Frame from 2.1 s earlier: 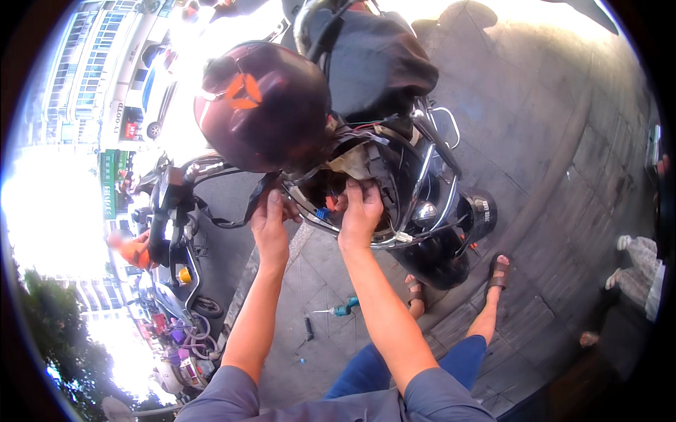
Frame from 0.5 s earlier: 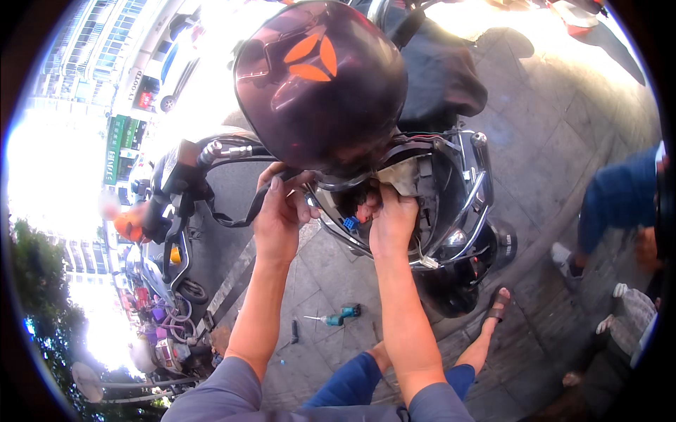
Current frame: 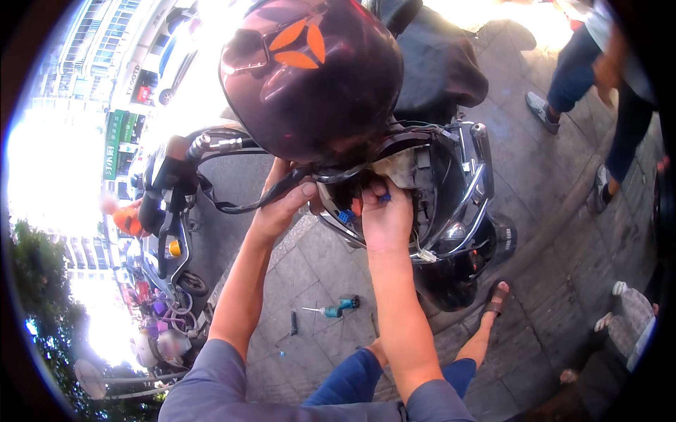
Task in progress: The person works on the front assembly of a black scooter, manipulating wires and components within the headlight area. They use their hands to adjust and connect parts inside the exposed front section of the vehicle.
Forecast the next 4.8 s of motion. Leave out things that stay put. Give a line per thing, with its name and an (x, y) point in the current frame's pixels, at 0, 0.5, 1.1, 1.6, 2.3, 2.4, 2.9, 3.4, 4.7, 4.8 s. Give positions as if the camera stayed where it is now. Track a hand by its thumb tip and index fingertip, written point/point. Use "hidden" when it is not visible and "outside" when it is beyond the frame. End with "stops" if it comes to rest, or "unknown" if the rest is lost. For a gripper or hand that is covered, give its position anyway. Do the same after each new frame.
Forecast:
left hand: (314, 188)/(306, 143) (299, 217)/(302, 183) (305, 230)/(317, 164) (285, 240)/(312, 149) (315, 214)/(305, 167) (320, 210)/(309, 169) (323, 225)/(336, 181) (339, 223)/(354, 167) (302, 217)/(296, 165) (295, 208)/(285, 161)
right hand: (389, 174)/(387, 167) (381, 184)/(384, 172) (380, 192)/(376, 176) (379, 186)/(370, 185) (382, 180)/(381, 181) (385, 181)/(384, 182) (383, 187)/(390, 179) (381, 187)/(374, 182) (355, 181)/(343, 185) (362, 184)/(348, 188)

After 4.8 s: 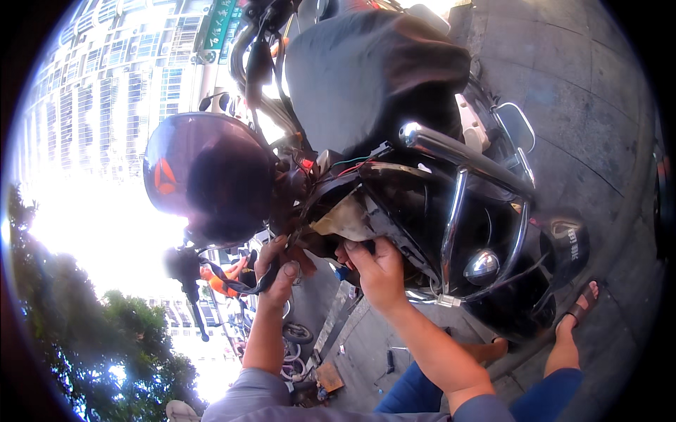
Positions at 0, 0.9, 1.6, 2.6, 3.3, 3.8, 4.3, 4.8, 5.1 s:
multicolored wire harness with plugs: (353, 164) (353, 164) (353, 164) hidden hidden (302, 172) hidden hidden hidden
left hand: (291, 271)/(275, 231) (293, 232)/(282, 216) (295, 224)/(297, 212) (288, 223)/(294, 217) (296, 259)/(294, 252) (329, 243)/(340, 248) (316, 232)/(335, 254) (316, 222)/(331, 241) (315, 224)/(325, 242)
right hand: (350, 235)/(340, 242) (367, 225)/(364, 226) (347, 220)/(327, 201) (373, 136)/(329, 157) (355, 129)/(320, 157) (317, 135)/(301, 158) (296, 206)/(299, 195) (274, 235)/(270, 227) (268, 236)/(270, 230)

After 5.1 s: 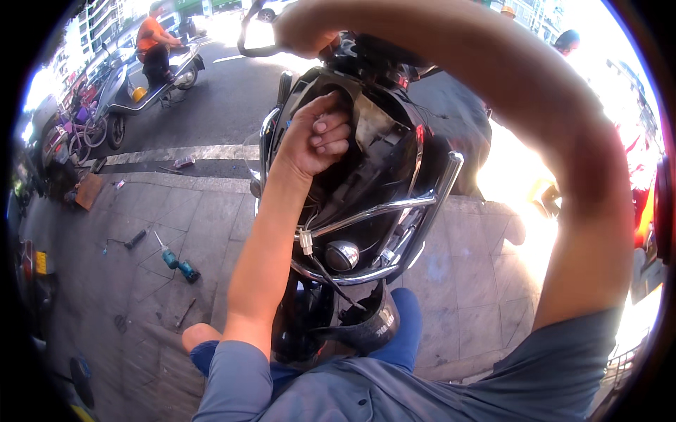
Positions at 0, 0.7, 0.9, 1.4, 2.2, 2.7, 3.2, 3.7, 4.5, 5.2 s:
left hand: (331, 96)/(320, 108) (332, 94)/(323, 105) (331, 95)/(318, 108) (328, 93)/(326, 106) (316, 62)/(312, 57) (311, 65)/(326, 64) (323, 62)/(334, 69) (309, 66)/(322, 58) (316, 105)/(328, 107) (321, 103)/(336, 107)
right hand: (298, 53)/(304, 54) (312, 42)/(316, 44) (311, 38)/(314, 40) (366, 61)/(366, 62) (420, 113)/(411, 99) (410, 114)/(374, 86) (410, 120)/(376, 87) (407, 97)/(370, 72) (405, 97)/(373, 75) (410, 101)/(401, 85)

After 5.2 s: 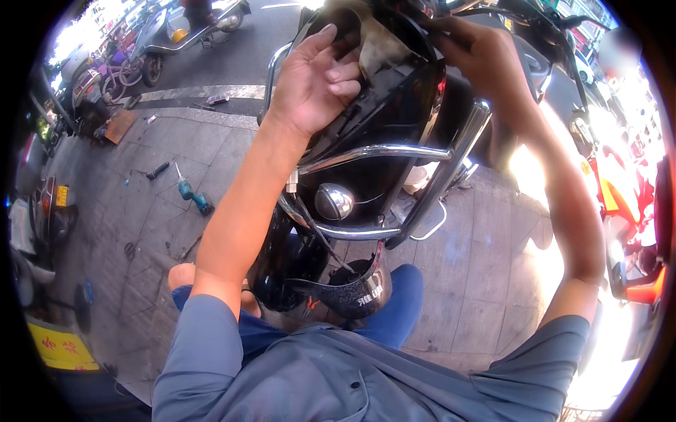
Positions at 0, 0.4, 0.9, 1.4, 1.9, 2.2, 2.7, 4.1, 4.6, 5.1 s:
multicolored wire harness with plugs: hidden hidden outside (314, 10) (310, 1) (304, 4) (314, 1) (354, 44) (344, 41) (346, 41)
left hand: (330, 29)/(348, 35) (325, 30)/(355, 28) (339, 36)/(356, 38) (357, 1)/outside (346, 4)/(342, 2) (344, 4)/(342, 4) outside/(351, 1) (314, 38)/(342, 41) (322, 33)/(344, 37) (332, 37)/(322, 27)
right hand: (442, 42)/(434, 25) outside outside (427, 16)/outside (450, 63)/(421, 29) (421, 64)/(389, 30) (428, 47)/(387, 21) (420, 45)/(375, 19) (418, 57)/(376, 24) (420, 60)/(378, 22)

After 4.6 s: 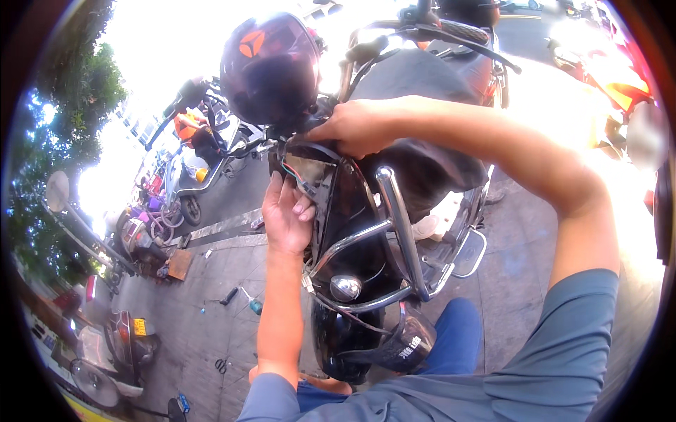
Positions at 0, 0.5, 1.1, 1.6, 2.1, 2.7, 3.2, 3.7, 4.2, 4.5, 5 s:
multicolored wire harness with plugs: (292, 171) (294, 170) (277, 159) (283, 168) (270, 168) (264, 164) (277, 167) (276, 175) (271, 156) (314, 166) (339, 146)
left hand: (275, 174)/(291, 168) (279, 177)/(274, 168) (263, 160)/(264, 154) (277, 173)/(274, 162) (253, 158)/(245, 147) (251, 129)/(252, 123) (264, 121)/(263, 116) (285, 128)/(288, 105) (273, 132)/(278, 110) (298, 133)/(304, 113) (304, 137)/(311, 123)
right hand: (347, 148)/(306, 142) (350, 148)/(307, 140) (349, 154)/(317, 142) (341, 158)/(312, 140) (346, 154)/(312, 130) (343, 143)/(312, 127) (345, 146)/(315, 131) (344, 150)/(310, 131) (345, 155)/(306, 133) (353, 162)/(318, 136) (342, 164)/(311, 140)

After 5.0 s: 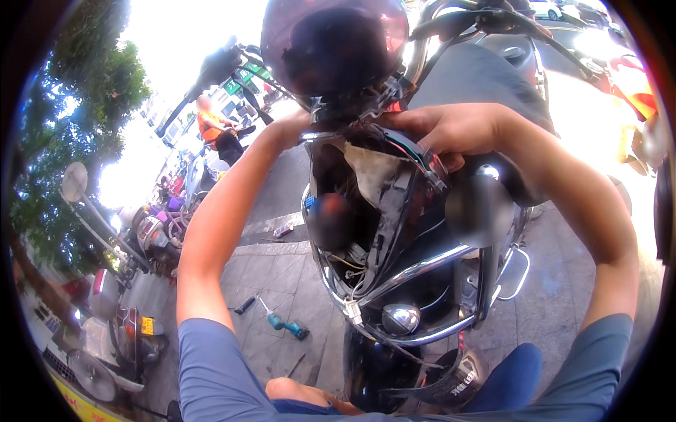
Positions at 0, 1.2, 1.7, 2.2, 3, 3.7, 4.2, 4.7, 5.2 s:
multicolored wire harness with plugs: (399, 143) (384, 132) (347, 141) (304, 165) (304, 157) (318, 136) (321, 134) (326, 147) (326, 144)
left hand: (355, 131)/(361, 116) (338, 136)/(351, 129) (313, 133)/(333, 121) (301, 130)/(320, 137) (290, 161)/(302, 147) (311, 135)/(321, 127) (311, 133)/(317, 129) (312, 133)/(316, 131) (310, 140)/(321, 134)
right hand: (414, 163)/(369, 132) (391, 155)/(412, 121) (336, 149)/(349, 148) (295, 176)/(304, 150) (297, 165)/(309, 153) (319, 178)/(329, 140) (329, 188)/(336, 144) (345, 174)/(337, 172) (335, 174)/(329, 168)

